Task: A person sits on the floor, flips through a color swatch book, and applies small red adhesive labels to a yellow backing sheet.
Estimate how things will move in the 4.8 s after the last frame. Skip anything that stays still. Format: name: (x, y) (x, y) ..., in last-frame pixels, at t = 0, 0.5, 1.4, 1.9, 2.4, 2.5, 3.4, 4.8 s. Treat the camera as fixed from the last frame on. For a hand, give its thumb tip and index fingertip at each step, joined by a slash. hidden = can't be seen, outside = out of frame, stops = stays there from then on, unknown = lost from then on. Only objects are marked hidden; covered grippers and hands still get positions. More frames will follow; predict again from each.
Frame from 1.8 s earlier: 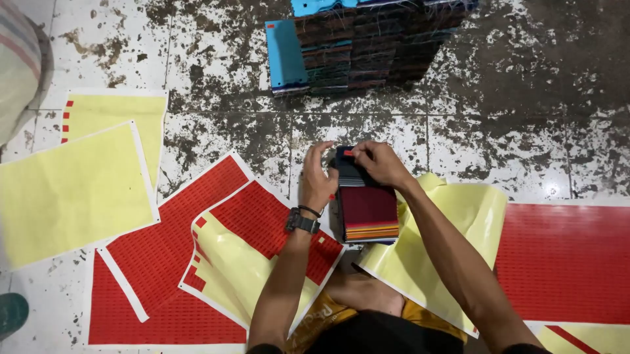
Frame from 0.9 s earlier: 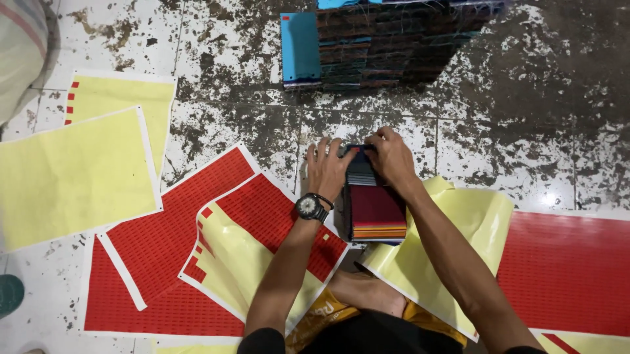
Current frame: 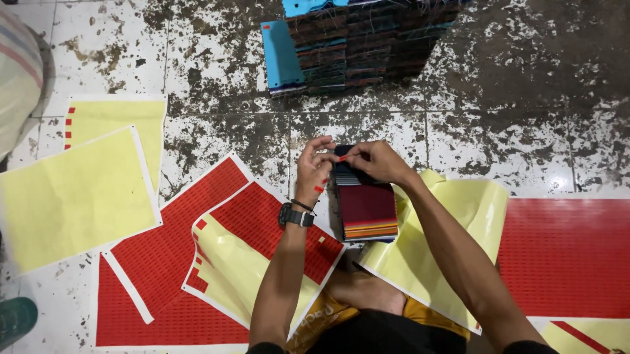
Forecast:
small red label: hidden hidden hidden hidden (328, 170) (330, 170) hidden (344, 168)
small red label: (319, 189) (318, 189) (318, 188) (337, 179) (329, 180) (330, 180) hidden (339, 177)
left hand: (327, 168)/(330, 137) (322, 164)/(339, 152) (316, 164)/(322, 149) (346, 138)/(352, 132) (332, 134)/(342, 125) (333, 135)/(344, 126) (329, 162)/(340, 157) (349, 138)/(343, 128)
right hand: (351, 163)/(349, 162) (349, 155)/(347, 153) (361, 158)/(365, 157) (351, 168)/(343, 166) (351, 161)/(349, 158) (350, 161)/(348, 159) (355, 157)/(355, 141) (352, 170)/(349, 171)

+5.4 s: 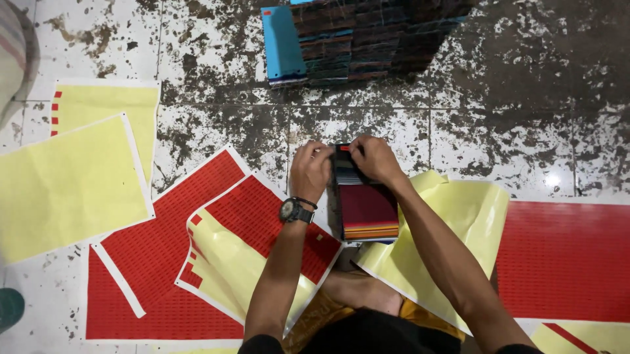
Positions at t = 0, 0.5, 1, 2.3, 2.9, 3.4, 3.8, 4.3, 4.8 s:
small red label: hidden hidden (314, 177) (343, 149) (344, 149) hidden hidden hidden hidden
left hand: (323, 156)/(331, 151) (327, 159)/(339, 153) (315, 152)/(323, 141) (326, 153)/(337, 150) (322, 157)/(334, 144) (335, 172)/(344, 163) (339, 173)/(340, 162) (337, 188)/(337, 152) (344, 162)/(338, 148)
right hand: (354, 153)/(352, 154) (359, 150)/(357, 142) (361, 151)/(361, 155) (350, 156)/(349, 153) (361, 145)/(361, 145) (364, 189)/(348, 154) (367, 189)/(339, 147) (377, 182)/(348, 146) (361, 158)/(358, 144)

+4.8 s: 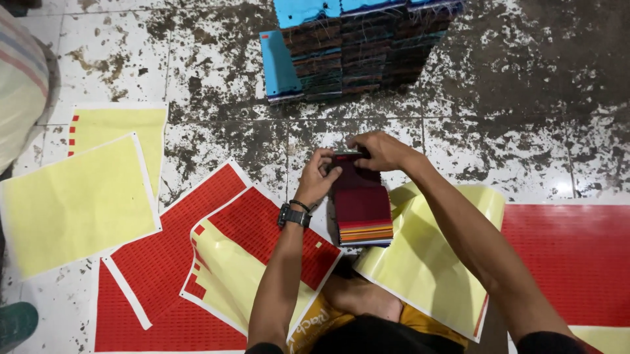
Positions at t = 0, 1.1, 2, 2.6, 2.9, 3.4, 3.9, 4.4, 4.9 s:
blue-covered fabric swatch book: (361, 200) (361, 191) (362, 194) (362, 189) (357, 187) (356, 187) (350, 193) (310, 168) (277, 147)
left hand: (341, 169)/(335, 155) (335, 187)/(350, 178) (338, 184)/(352, 175) (334, 176)/(352, 170) (316, 142)/(328, 129) (350, 154)/(336, 139) (336, 179)/(331, 147) (269, 153)/(254, 132) (230, 106)/(230, 99)
right hand: (357, 165)/(354, 151) (366, 243)/(397, 220) (377, 227)/(376, 229) (385, 201)/(373, 200) (377, 158)/(361, 155) (367, 172)/(371, 164) (344, 203)/(358, 182) (319, 210)/(323, 188) (263, 162)/(287, 156)

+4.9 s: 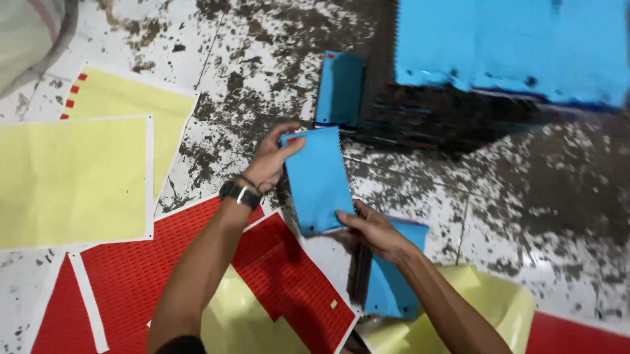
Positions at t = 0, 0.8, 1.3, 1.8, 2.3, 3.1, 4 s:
blue-covered fabric swatch book: (318, 182) (345, 120) (343, 119) (343, 126) (339, 87) stops
blue-covered fabric swatch book: (396, 270) (396, 270) (396, 270) (396, 270) (396, 270) (442, 263) (504, 309)
curled yellow backing sheet with red label strip: (463, 315) (463, 315) (463, 315) (463, 315) (463, 315) (463, 315) (431, 303)
left hand: (304, 138)/(297, 126) (342, 79)/(337, 66) (341, 81)/(338, 71) (337, 81)/(338, 74) (297, 92)/(285, 84) (422, 238)/(392, 217) outside
right hand: (335, 212)/(345, 203) (341, 140)/(341, 140) (339, 134)/(336, 141) (337, 147)/(343, 158) (373, 170)/(372, 162) (441, 276)/(457, 254) outside

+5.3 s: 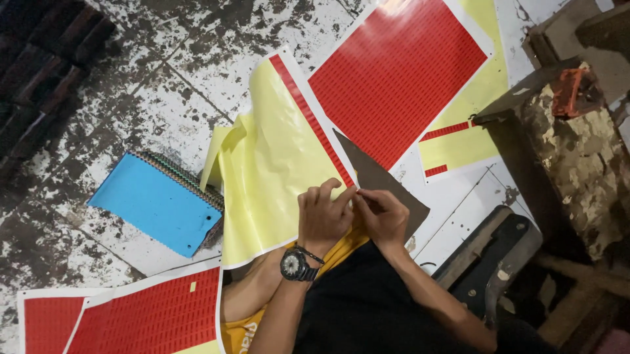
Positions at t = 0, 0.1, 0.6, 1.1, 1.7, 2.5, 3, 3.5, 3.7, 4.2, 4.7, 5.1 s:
small red label: hidden hidden hidden hidden hidden hidden hidden (322, 163) (313, 164) (307, 161) (297, 159) (299, 158)
small red label: hidden hidden hidden hidden hidden hidden (333, 178) (329, 180) (327, 181) (322, 173) (315, 174) (316, 173)
left hand: (345, 203)/(354, 188) (345, 202)/(352, 188) (348, 192)/(346, 189) (353, 201)/(341, 172) (342, 197)/(335, 173) (346, 196)/(329, 170) (339, 198)/(330, 176) (350, 197)/(333, 174) (339, 194)/(324, 176) (323, 183)/(311, 167) (296, 186)/(294, 164) (295, 186)/(295, 164)
right hand: (355, 196)/(360, 192) (354, 196)/(357, 194) (347, 197)/(353, 190) (354, 198)/(357, 193) (349, 193)/(355, 190) (345, 191)/(353, 185) (345, 192)/(353, 188) (350, 206)/(351, 194) (345, 191)/(351, 182) (353, 198)/(357, 193) (341, 182)/(351, 174) (345, 178)/(351, 175)

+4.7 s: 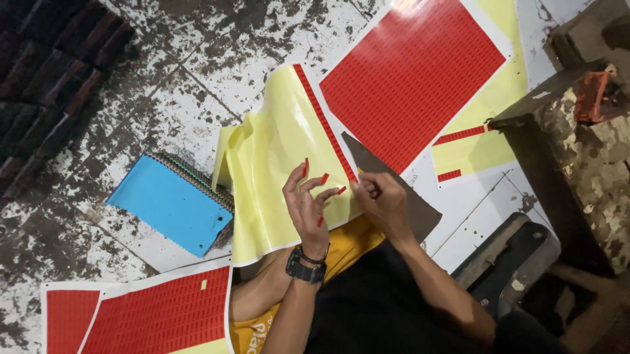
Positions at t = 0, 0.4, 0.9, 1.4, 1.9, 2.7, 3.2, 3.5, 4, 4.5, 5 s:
small red label: (342, 190) (343, 188) (342, 185) (340, 184) (340, 184) (331, 175) hidden hidden hidden hidden hidden
small red label: (320, 222) (314, 219) (313, 224) (311, 220) (313, 224) (304, 210) (195, 280) (108, 307) hidden hidden hidden
small red label: hidden hidden (355, 179) (337, 205) (316, 236) (310, 221) (201, 295) (115, 323) hidden hidden hidden
small red label: hidden hidden hidden hidden hidden (287, 164) (185, 217) (94, 265) (111, 209) (113, 196) hidden
left hand: (305, 190)/(303, 167) (303, 189)/(304, 167) (304, 194)/(307, 167) (297, 192)/(303, 165) (299, 195)/(305, 167) (282, 185)/(286, 162) (152, 258)/(167, 221) (48, 289)/(98, 253) (97, 238)/(78, 229) (106, 217)/(104, 208) (101, 218)/(92, 203)
right hand: (351, 186)/(361, 177) (354, 182)/(361, 178) (352, 182)/(361, 180) (326, 236)/(332, 227) (349, 178)/(360, 170) (318, 235)/(322, 227) (242, 214)/(237, 195) (132, 243)/(118, 238) (118, 210)/(121, 206) (123, 194)/(123, 196) (120, 182)/(111, 180)

